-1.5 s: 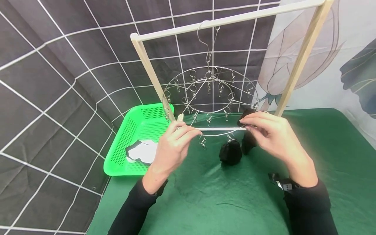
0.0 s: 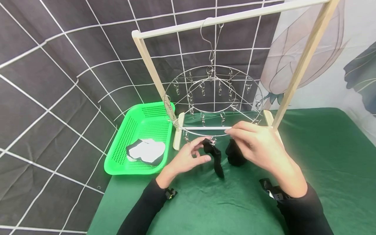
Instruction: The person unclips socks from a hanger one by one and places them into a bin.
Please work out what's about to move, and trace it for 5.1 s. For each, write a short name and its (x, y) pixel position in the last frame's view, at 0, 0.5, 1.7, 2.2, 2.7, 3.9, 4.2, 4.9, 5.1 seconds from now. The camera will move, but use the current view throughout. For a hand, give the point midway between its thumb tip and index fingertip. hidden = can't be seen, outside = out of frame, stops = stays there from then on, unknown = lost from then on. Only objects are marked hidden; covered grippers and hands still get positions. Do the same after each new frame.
black sock: (215, 157) (215, 161) (216, 168) (216, 170) (213, 174) (148, 145) (151, 150) stops
left hand: (213, 149) (214, 151) (219, 154) (220, 156) (215, 163) (133, 136) (139, 131) (211, 137) (212, 137)
right hand: (233, 133) (230, 134) (211, 148) (211, 148) (213, 145) (211, 148) (210, 147) (211, 148) (213, 149)

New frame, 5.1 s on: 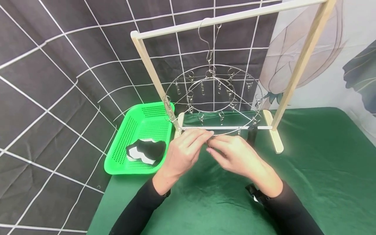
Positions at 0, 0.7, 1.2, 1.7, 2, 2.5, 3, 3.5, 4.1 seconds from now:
black sock: hidden (219, 154) (219, 154) (219, 154) (219, 154) (219, 164) (217, 161) (215, 166) (216, 169)
left hand: (210, 136) (198, 133) (192, 130) (198, 160) (207, 151) (222, 154) stops
right hand: (211, 149) (243, 125) (239, 127) (234, 129) (232, 130) (230, 131) (231, 131) (217, 146) (210, 146)

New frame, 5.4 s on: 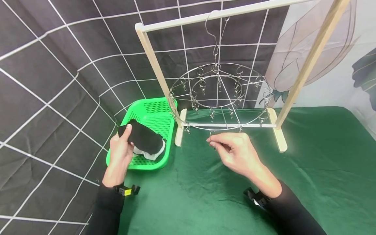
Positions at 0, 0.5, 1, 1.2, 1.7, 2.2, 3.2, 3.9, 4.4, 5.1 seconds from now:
black sock: (143, 136) (144, 142) stops
black sock: (244, 152) (244, 152) (244, 152) (244, 152) (244, 152) (244, 152) (244, 152) (244, 152) (213, 151) (213, 158)
left hand: (133, 125) (136, 137) (136, 122) (162, 119) (208, 129) (204, 129) (192, 126) (196, 156) (214, 150) (215, 154)
right hand: (212, 143) (211, 143) (211, 143) (211, 143) (213, 143) (218, 145) (253, 123) (245, 127) (243, 128) (239, 130)

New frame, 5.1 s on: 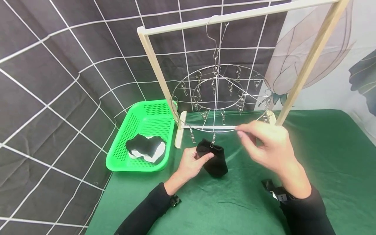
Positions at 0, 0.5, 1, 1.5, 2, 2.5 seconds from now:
black sock: (213, 159) (215, 161) (216, 162) (204, 163) (148, 136) (148, 144)
left hand: (215, 155) (217, 155) (219, 159) (205, 160) (145, 134) (137, 141)
right hand: (240, 132) (212, 144) (214, 141) stops

